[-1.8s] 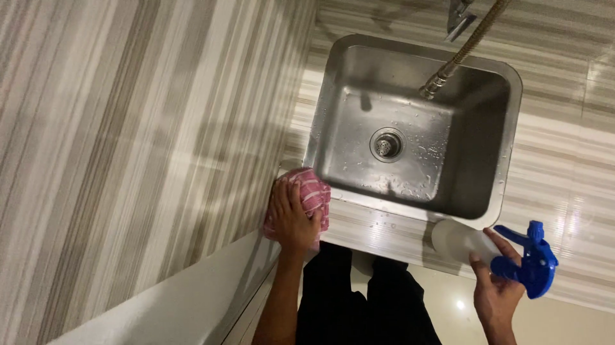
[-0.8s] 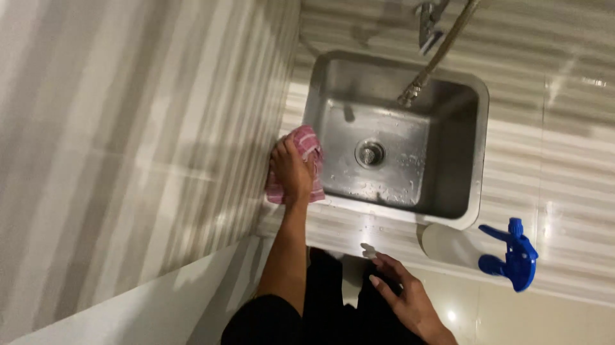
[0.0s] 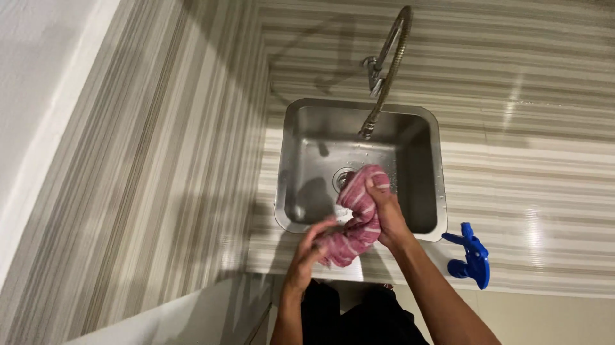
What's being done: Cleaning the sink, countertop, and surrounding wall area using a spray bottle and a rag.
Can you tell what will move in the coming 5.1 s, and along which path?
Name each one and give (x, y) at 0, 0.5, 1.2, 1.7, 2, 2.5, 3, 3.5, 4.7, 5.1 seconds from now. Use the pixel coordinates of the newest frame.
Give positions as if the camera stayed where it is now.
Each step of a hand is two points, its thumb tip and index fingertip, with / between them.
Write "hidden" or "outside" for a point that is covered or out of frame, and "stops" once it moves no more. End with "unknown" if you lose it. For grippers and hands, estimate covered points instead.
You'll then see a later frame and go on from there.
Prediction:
pink checkered rag: (361, 216) (374, 242) (370, 248) (364, 244) (356, 217) (370, 222) (375, 238) (352, 221) (361, 233) (348, 223)
left hand: (330, 255)/(335, 225) (341, 215)/(366, 191) (341, 210)/(378, 200) (334, 190)/(342, 182) (338, 195)/(338, 191) (359, 191)/(356, 180) (337, 218)/(368, 192) (350, 236)/(354, 201) (322, 205)/(347, 175) (359, 205)/(351, 190)
right hand: (373, 182)/(362, 184) (342, 232)/(353, 206) (360, 212)/(349, 196) (340, 206)/(346, 208) (342, 204)/(354, 197) (365, 205)/(364, 186) (365, 209)/(353, 209) (350, 251)/(365, 237) (374, 219)/(354, 207) (342, 249)/(345, 209)

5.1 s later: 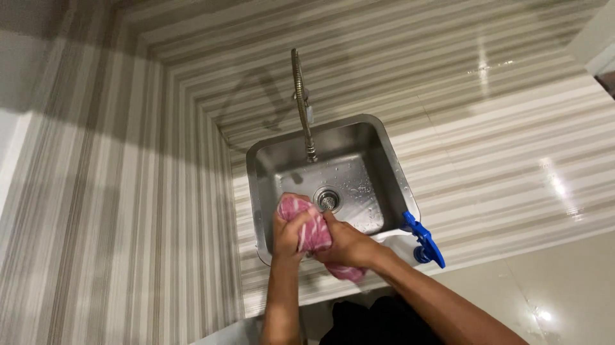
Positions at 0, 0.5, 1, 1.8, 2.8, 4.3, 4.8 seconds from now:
pink checkered rag: (313, 233) (336, 237) (356, 257) (330, 242) (323, 224) (349, 260) (319, 228)
left hand: (317, 213)/(307, 202) (304, 214)/(296, 195) (325, 251)/(339, 222) (301, 204)/(307, 196) (314, 221)/(317, 212) (303, 223)/(315, 215) (305, 226)/(316, 203)
right hand: (314, 259)/(311, 220) (333, 218)/(326, 216) (332, 250)/(323, 251) (325, 213)/(314, 223) (317, 226)/(328, 217) (314, 253)/(314, 245) (314, 241)/(323, 207)

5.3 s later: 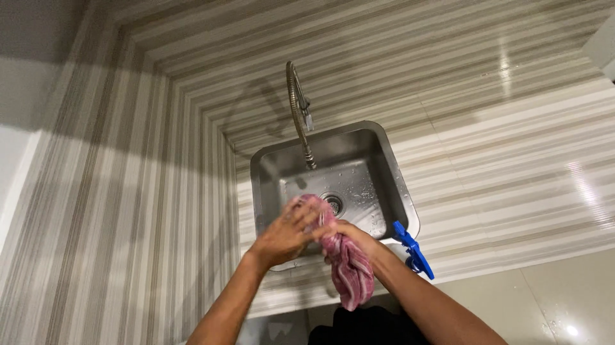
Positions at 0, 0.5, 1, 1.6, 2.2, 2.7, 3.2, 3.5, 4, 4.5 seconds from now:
pink checkered rag: (340, 254) (345, 261) (322, 224) (333, 242) (306, 230) (311, 227) (303, 239) (312, 238) (315, 245) (307, 256)
left hand: (314, 230)/(331, 212) (307, 223)/(321, 211) (308, 224)/(312, 213) (289, 218)/(290, 212) (283, 222)/(302, 219) (313, 223)/(315, 234) (281, 232)/(292, 226) (296, 231)/(303, 232) (318, 250)/(305, 235) (299, 255)/(275, 243)
right hand: (330, 227)/(321, 229) (312, 246)/(315, 240) (316, 227)/(328, 217) (318, 239)/(333, 215) (313, 228)/(321, 201) (318, 243)/(321, 224) (322, 227)/(327, 217) (317, 244)/(316, 203) (315, 246)/(312, 216) (310, 246)/(312, 239)

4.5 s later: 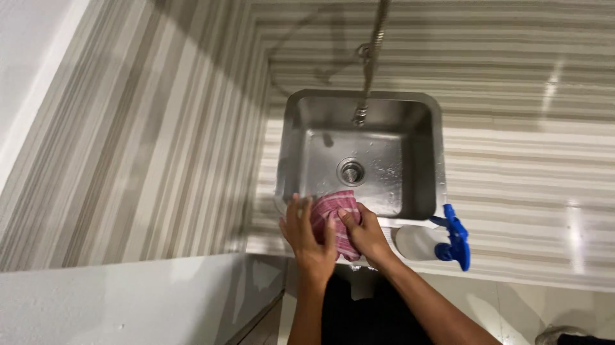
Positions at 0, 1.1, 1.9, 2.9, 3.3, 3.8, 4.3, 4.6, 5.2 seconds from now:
pink checkered rag: (334, 220) (288, 171) (292, 159) (293, 133) (290, 194) (294, 213) (294, 220) (295, 213) (293, 121)
left hand: (330, 218)/(308, 198) (293, 171)/(281, 154) (304, 161)/(285, 143) (299, 137)/(283, 119) (297, 197)/(277, 180) (304, 214)/(281, 199) (309, 220)/(280, 205) (304, 213)/(279, 198) (300, 124)/(282, 108)
right hand: (338, 211)/(339, 205) (309, 214)/(321, 196) (313, 212)/(322, 196) (314, 216)/(325, 197) (313, 216)/(325, 195) (325, 215)/(328, 191) (324, 212)/(327, 190) (325, 210)/(327, 188) (328, 211)/(336, 205)

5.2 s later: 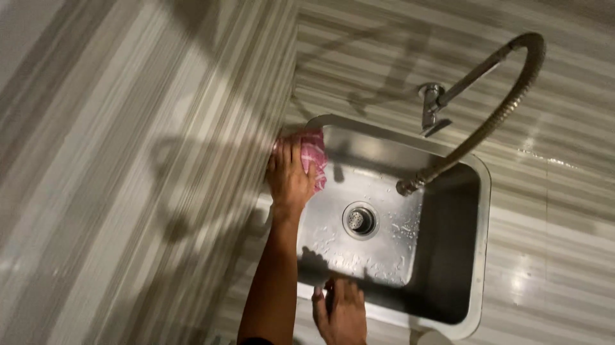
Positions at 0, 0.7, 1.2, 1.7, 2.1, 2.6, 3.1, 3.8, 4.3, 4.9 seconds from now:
pink checkered rag: (306, 157) (339, 127) (323, 127) (311, 155) (307, 148) (313, 142) (278, 255) (343, 268) (291, 300) (256, 288)
left hand: (313, 163)/(296, 135) (359, 137)/(344, 104) (334, 120)/(328, 105) (324, 170)/(309, 139) (323, 151)/(302, 130) (325, 152)/(313, 119) (291, 262)/(272, 228) (325, 286)/(310, 240) (297, 317)/(272, 273) (293, 305)/(259, 267)
right hand: (318, 291)/(330, 283) (320, 305)/(336, 281) (330, 303)/(338, 291) (312, 298)/(333, 273) (313, 294)/(331, 274) (312, 297)/(334, 269) (304, 296)/(330, 264) (336, 279)/(330, 265) outside/(316, 298) outside

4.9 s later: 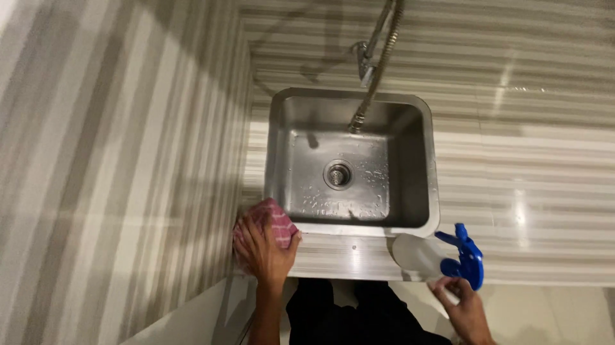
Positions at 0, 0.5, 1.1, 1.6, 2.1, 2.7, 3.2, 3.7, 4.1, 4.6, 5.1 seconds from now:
pink checkered rag: (269, 228) (268, 235) (279, 253) (282, 248) (278, 246) (280, 245) (287, 246) (291, 205) (290, 97) (367, 82) (336, 80)
white spray bottle with blue trigger: (435, 258) (417, 246) (472, 232) (494, 236) (483, 239) (464, 243) (494, 211) (516, 202) stops
left hand: (299, 233)/(267, 214) (298, 233)/(268, 219) (306, 236)/(275, 232) (311, 234)/(276, 227) (303, 233)/(273, 227) (305, 239)/(275, 227) (315, 244)/(287, 227) (288, 193)/(279, 183) (280, 82)/(267, 79) (385, 89)/(368, 74) (367, 86)/(353, 74)
right hand: (429, 291)/(436, 281) (396, 242)/(399, 214) (448, 198)/(440, 185) (465, 202)/(461, 194) (455, 214)/(451, 208) (448, 221)/(446, 214) (480, 203)/(488, 192) (417, 247)/(434, 235) (421, 163)/(450, 142) (413, 153)/(453, 130) (408, 152)/(447, 130)

